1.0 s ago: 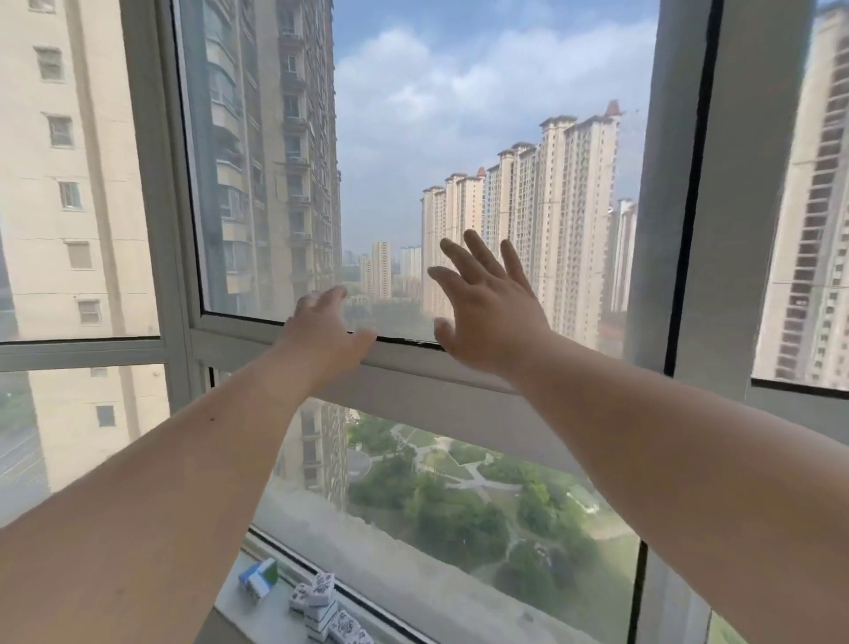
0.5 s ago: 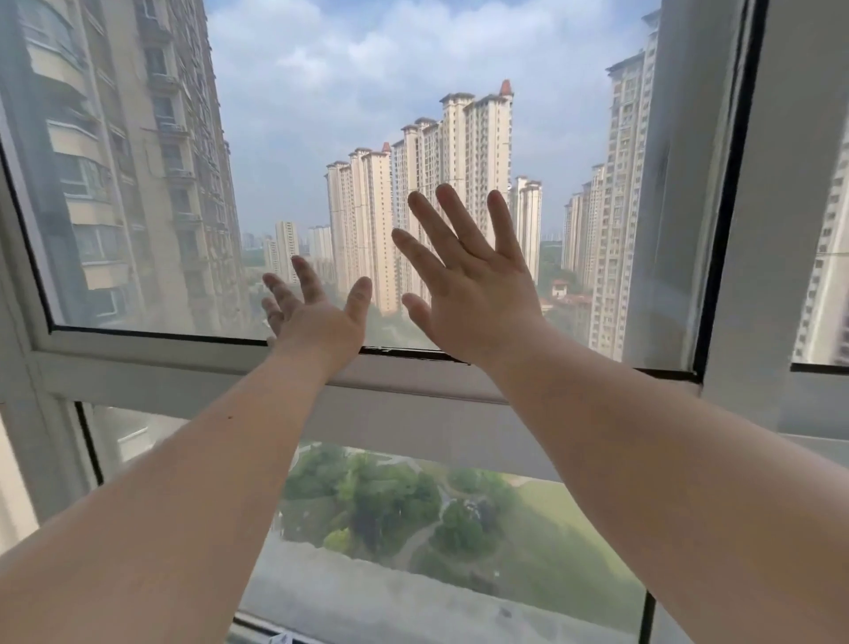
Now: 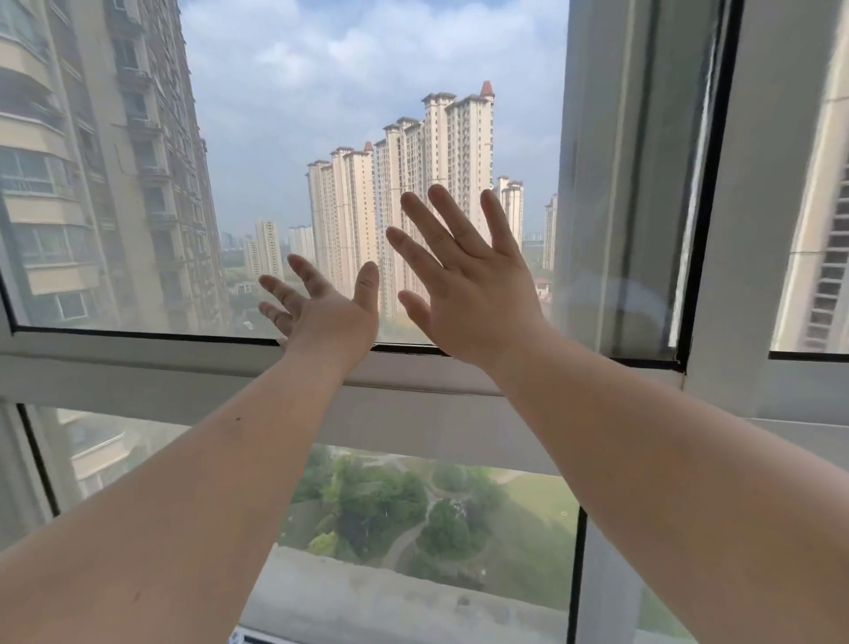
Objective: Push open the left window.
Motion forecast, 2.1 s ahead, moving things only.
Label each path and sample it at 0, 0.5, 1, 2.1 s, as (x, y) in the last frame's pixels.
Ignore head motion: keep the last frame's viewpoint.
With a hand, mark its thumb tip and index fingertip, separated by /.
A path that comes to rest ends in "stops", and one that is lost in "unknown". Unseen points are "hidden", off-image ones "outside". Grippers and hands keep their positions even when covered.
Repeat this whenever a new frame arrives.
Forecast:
sliding glass window pane with grey frame: (356, 175) (564, 151) (681, 124) outside
left hand: (367, 259)/(290, 250) (532, 271)/(510, 252) (485, 303)/(442, 246) (584, 268)/(526, 248)
right hand: (404, 282)/(398, 223) (572, 227)/(557, 216) (552, 228)/(540, 180) (685, 235)/(711, 153)

